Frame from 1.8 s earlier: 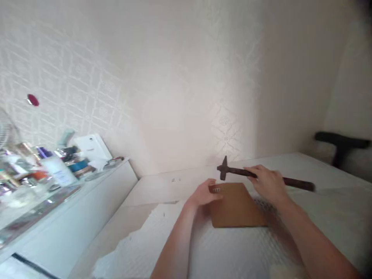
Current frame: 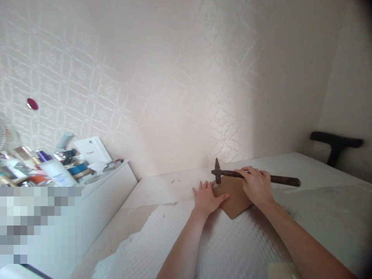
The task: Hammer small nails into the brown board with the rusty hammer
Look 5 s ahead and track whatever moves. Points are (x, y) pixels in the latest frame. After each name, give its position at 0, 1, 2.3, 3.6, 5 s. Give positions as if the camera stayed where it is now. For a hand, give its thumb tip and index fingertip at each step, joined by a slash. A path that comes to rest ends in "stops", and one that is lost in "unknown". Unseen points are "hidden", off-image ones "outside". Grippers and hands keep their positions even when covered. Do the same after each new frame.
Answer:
rusty hammer: (253, 177) (252, 175) (263, 180) (269, 190) (269, 190)
brown board: (235, 198) (234, 197) (233, 195) (224, 200) (224, 200)
left hand: (229, 195)/(214, 183) (229, 195)/(213, 182) (224, 193)/(211, 182) (178, 185)/(176, 183) (176, 187)/(178, 187)
right hand: (244, 177)/(234, 171) (245, 175)/(235, 171) (250, 173)/(249, 167) (237, 182)/(234, 179) (240, 182)/(237, 179)

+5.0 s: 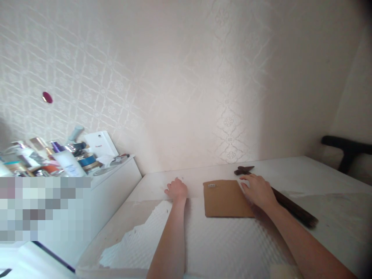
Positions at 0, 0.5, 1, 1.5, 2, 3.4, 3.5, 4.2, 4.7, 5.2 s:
rusty hammer: (274, 193) (274, 193) (274, 193) (274, 193) (274, 193) (274, 193) (274, 193) (274, 192) (253, 180) (248, 182)
small nail: hidden hidden hidden (199, 178) (210, 182) (214, 186) stops
left hand: (180, 184)/(181, 184) (184, 185)/(185, 184) (185, 183)/(184, 186) (198, 177)/(197, 179) (211, 180)/(213, 180) (213, 186)/(215, 187) (213, 187)/(215, 187) (212, 182)/(214, 186) (207, 177)/(212, 181) (207, 182)/(213, 182)
right hand: (244, 183)/(241, 179) (244, 184)/(240, 179) (242, 184)/(238, 181) (227, 193)/(224, 184) (223, 205)/(217, 192) (224, 204)/(218, 193) (225, 204)/(218, 193) (262, 182)/(257, 177) (243, 179)/(235, 171) (241, 183)/(228, 176)

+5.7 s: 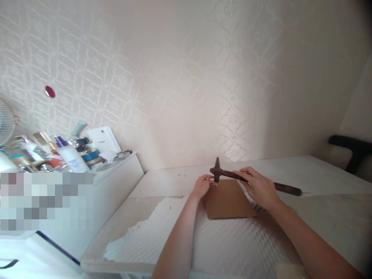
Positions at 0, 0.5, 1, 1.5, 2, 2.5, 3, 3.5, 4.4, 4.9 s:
left hand: (211, 182)/(215, 179) (210, 181)/(215, 179) (210, 182)/(215, 180) (202, 177)/(207, 176) (194, 179)/(195, 177) (196, 179)/(198, 178) (198, 180)/(198, 178) (199, 181)/(198, 179) (203, 183)/(199, 179) (203, 182)/(199, 180)

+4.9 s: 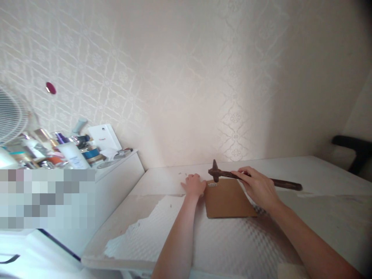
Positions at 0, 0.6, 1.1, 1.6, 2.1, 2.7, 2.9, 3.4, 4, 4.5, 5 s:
rusty hammer: (253, 178) (256, 178) (258, 179) (279, 186) (286, 191) stops
small nail: (180, 174) (180, 174) (180, 174) (180, 174) hidden hidden hidden (205, 172) (214, 173) (220, 181) (219, 183)
left hand: (204, 181)/(200, 178) (204, 181)/(200, 178) (204, 181)/(200, 178) (203, 179)/(197, 176) (193, 175)/(183, 170) (180, 179)/(182, 178) (181, 177)/(183, 177) (207, 171)/(206, 171) (214, 174)/(214, 172) (219, 183)/(221, 180) (218, 183)/(219, 180)
right hand: (244, 178)/(233, 174) (245, 179)/(235, 174) (247, 179)/(235, 173) (267, 176)/(265, 169) (269, 178)/(267, 172) (249, 177)/(243, 174) (247, 178)/(241, 176) (243, 181)/(236, 181) (234, 188)/(229, 181) (231, 194)/(226, 184) (231, 194)/(225, 184)

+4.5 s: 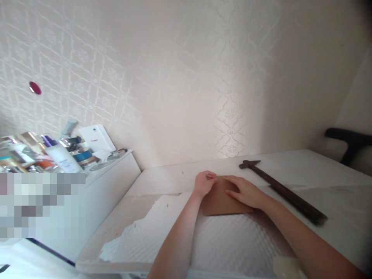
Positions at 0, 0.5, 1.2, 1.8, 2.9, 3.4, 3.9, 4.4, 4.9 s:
rusty hammer: (279, 188) (279, 188) (279, 188) (278, 181) (252, 176) (254, 176) (253, 176) (252, 176) (253, 173)
right hand: (227, 190)/(222, 180) (227, 191)/(222, 181) (245, 175)/(242, 168) (262, 172)/(259, 162) (239, 175)/(231, 171) (240, 174)/(232, 169) stops

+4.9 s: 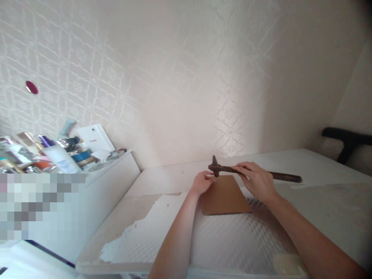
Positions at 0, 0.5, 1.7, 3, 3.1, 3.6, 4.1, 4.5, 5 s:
rusty hammer: (253, 172) (249, 174) (248, 174) (246, 174) (247, 174) (249, 173) (248, 173) (270, 179) (282, 185)
left hand: (214, 181)/(215, 176) (213, 182)/(216, 178) (211, 180)/(214, 176) (208, 181)/(213, 177) (208, 181)/(213, 177) (211, 180)/(214, 176) (210, 180)/(213, 176) (207, 179)/(210, 174) (189, 175)/(186, 171)
right hand: (241, 172)/(231, 168) (238, 174)/(228, 170) (238, 174)/(229, 171) (237, 175)/(226, 171) (237, 175)/(226, 171) (239, 174)/(228, 170) (238, 174)/(228, 170) (255, 171)/(252, 164) (265, 173)/(264, 169)

